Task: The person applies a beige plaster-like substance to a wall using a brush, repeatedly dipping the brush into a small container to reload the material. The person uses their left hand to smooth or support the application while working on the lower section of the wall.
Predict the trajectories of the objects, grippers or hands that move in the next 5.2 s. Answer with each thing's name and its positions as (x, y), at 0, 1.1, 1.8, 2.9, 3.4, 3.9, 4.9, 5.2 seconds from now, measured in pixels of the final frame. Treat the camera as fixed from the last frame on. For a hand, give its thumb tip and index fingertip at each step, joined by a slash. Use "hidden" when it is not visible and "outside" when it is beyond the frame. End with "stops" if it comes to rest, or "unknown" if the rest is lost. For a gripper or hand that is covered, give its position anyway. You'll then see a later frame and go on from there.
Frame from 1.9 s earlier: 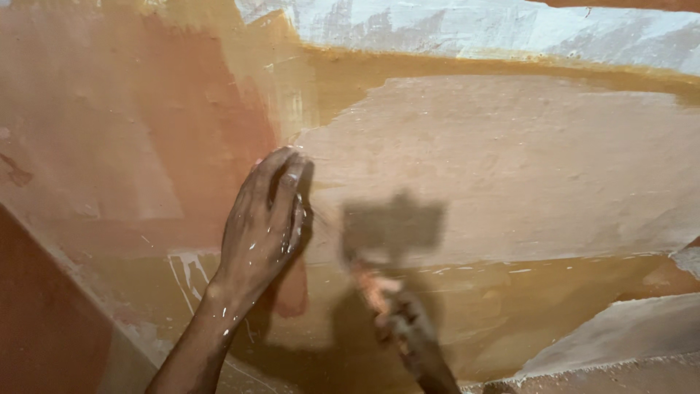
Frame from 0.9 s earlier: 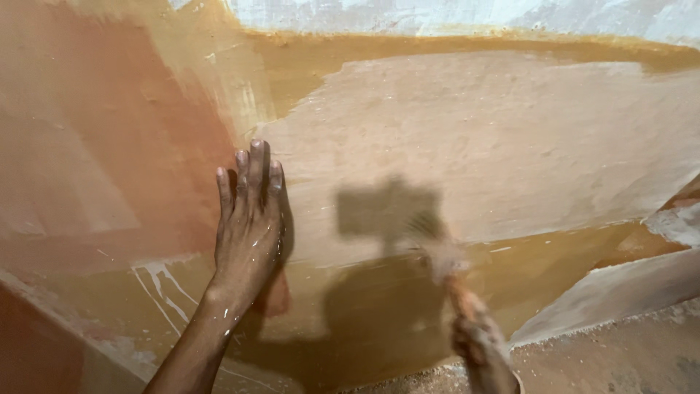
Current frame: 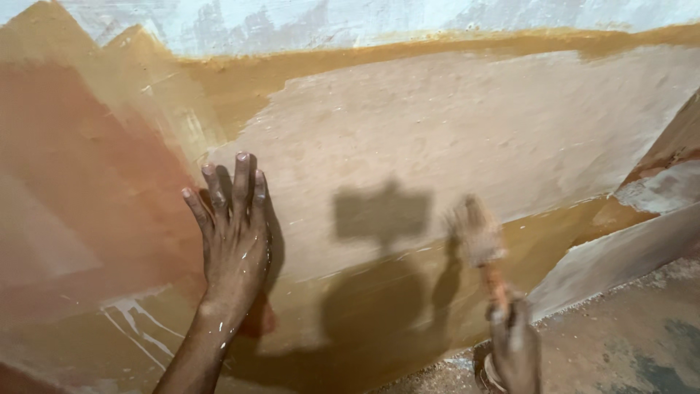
paintbrush with orange handle: (487, 254) (457, 202) (516, 152) (471, 209) (493, 224) (580, 230) (618, 183) (518, 210)
left hand: (249, 223)/(256, 171) (271, 209)/(284, 154) (297, 197)/(315, 140) (342, 205)/(370, 147) (346, 206)/(362, 157) (374, 212)/(390, 166) (410, 192)/(430, 146) (437, 182)/(474, 133)
right hand: (492, 305)/(499, 295) (480, 250)/(485, 221) (534, 202)/(532, 178) (511, 253)/(508, 232) (510, 264)/(504, 256) (575, 271)/(580, 265) (625, 216)/(626, 209) (567, 250)/(555, 238)

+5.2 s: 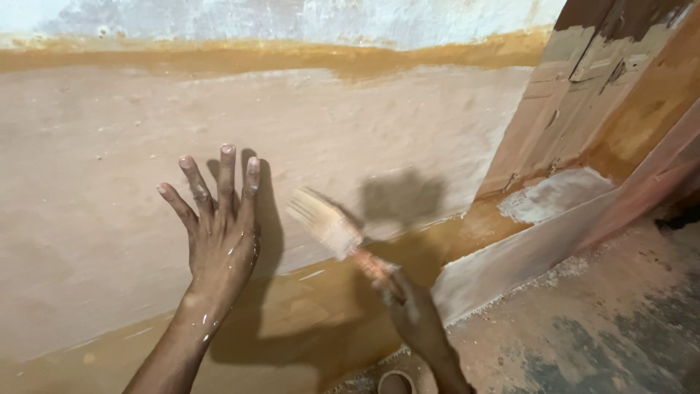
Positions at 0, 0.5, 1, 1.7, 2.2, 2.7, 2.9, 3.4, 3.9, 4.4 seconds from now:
paintbrush with orange handle: (346, 243) (446, 184) (522, 165) (427, 178) (460, 200) (506, 203) (492, 210) (481, 226) (398, 267) (492, 230)
left hand: (223, 221)/(250, 164) (243, 219)/(254, 152) (270, 182)/(290, 126) (297, 189)/(321, 136) (294, 195)/(318, 141) (317, 195)/(337, 151) (317, 195)/(336, 150) (326, 210)/(345, 165) (344, 221)/(347, 170) (320, 212)/(331, 165)
right hand: (389, 289)/(385, 273) (455, 231)/(463, 217) (521, 206)/(529, 205) (464, 226)/(465, 203) (474, 231)/(469, 218) (507, 237)/(512, 236) (492, 243)/(499, 235) (492, 264)/(491, 248) (429, 304)/(422, 284) (497, 271)/(501, 262)

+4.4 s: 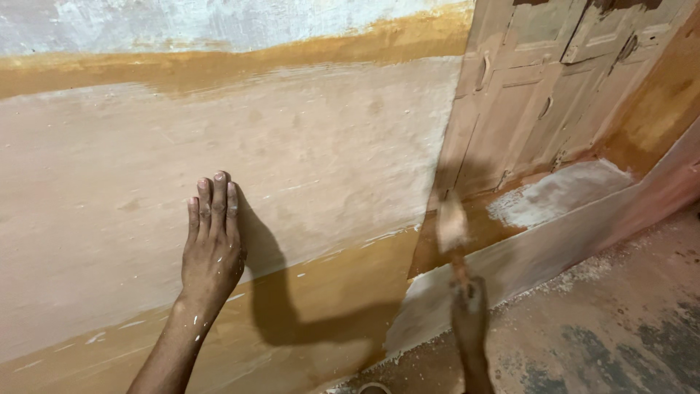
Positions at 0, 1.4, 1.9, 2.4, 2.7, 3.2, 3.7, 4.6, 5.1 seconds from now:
paintbrush with orange handle: (454, 243) (408, 250) (255, 289) (311, 245) (216, 304) (303, 288) (360, 272) (315, 280) (114, 338)
left hand: (221, 235)/(226, 183) (107, 251)/(115, 190) (90, 263)/(88, 191) (72, 262)/(74, 197) (39, 295)/(52, 222) (57, 283)/(61, 224) (15, 291)/(8, 224) outside outside
right hand: (456, 291)/(463, 280) (410, 296)/(420, 290) (303, 325)/(306, 316) (319, 296)/(331, 279) (249, 354)/(254, 331) (305, 339)/(310, 327) (353, 327)/(363, 310) (298, 329)/(313, 303) outside/(162, 360)

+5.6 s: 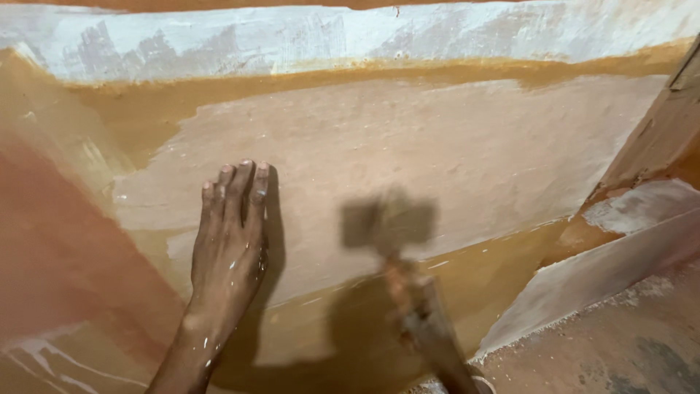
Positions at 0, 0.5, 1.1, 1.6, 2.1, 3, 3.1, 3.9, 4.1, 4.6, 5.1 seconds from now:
paintbrush with orange handle: (392, 252) (519, 218) (374, 219) (437, 191) (375, 185) (436, 253) (461, 258) (464, 279) (358, 303) (477, 284) (345, 318)
left hand: (229, 231)/(259, 165) (238, 236)/(247, 170) (220, 235)/(211, 174) (222, 250)/(218, 180) (162, 232)/(121, 166) (177, 270)/(178, 214) (177, 270)/(180, 213) (204, 272)/(198, 225) (227, 283)/(196, 223) (211, 276)/(208, 218) (262, 273)/(241, 217)
right hand: (399, 305)/(401, 282) (516, 268)/(525, 252) (426, 272)/(407, 251) (435, 243)/(447, 218) (397, 260)/(400, 236) (439, 309)/(436, 294) (452, 308)/(459, 297) (459, 329)/(464, 322) (393, 343)/(382, 324) (467, 330)/(470, 330) (385, 364)/(384, 344)

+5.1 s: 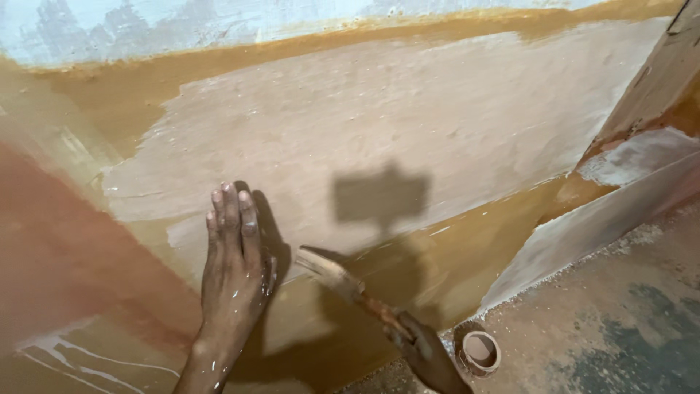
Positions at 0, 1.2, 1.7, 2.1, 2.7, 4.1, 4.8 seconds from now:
paintbrush with orange handle: (352, 290) (515, 188) (458, 197) (440, 176) (612, 115) (566, 192) (495, 217)
left hand: (267, 254)/(239, 199) (241, 239)/(250, 177) (253, 224)/(253, 164) (299, 227)/(275, 167) (316, 203)/(331, 146) (395, 204)/(416, 151) (406, 197)/(418, 144)
right hand: (394, 330)/(392, 311) (514, 229)/(523, 223) (481, 251)/(489, 235) (467, 235)/(468, 221) (602, 153)/(612, 153) (577, 232)/(581, 233) (522, 249)/(518, 243)

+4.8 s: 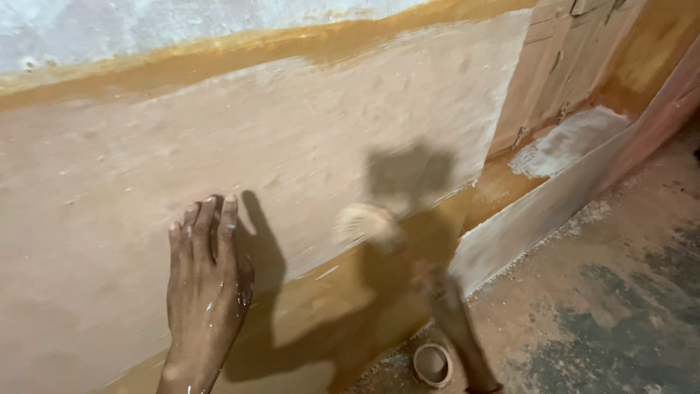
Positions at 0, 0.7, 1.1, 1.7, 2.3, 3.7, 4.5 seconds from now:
paintbrush with orange handle: (394, 243) (349, 260) (487, 174) (556, 119) (450, 163) (395, 282) (401, 274)
left hand: (237, 261)/(223, 201) (219, 260)/(234, 191) (227, 253)/(230, 185) (288, 208)/(302, 144) (340, 218)/(349, 151) (362, 229)/(365, 174) (345, 228)/(350, 175)
right hand: (421, 280)/(421, 270) (390, 309)/(388, 287) (486, 212)/(491, 203) (563, 163)/(563, 153) (485, 209)/(478, 194) (441, 295)/(425, 290) (448, 296)/(436, 277)

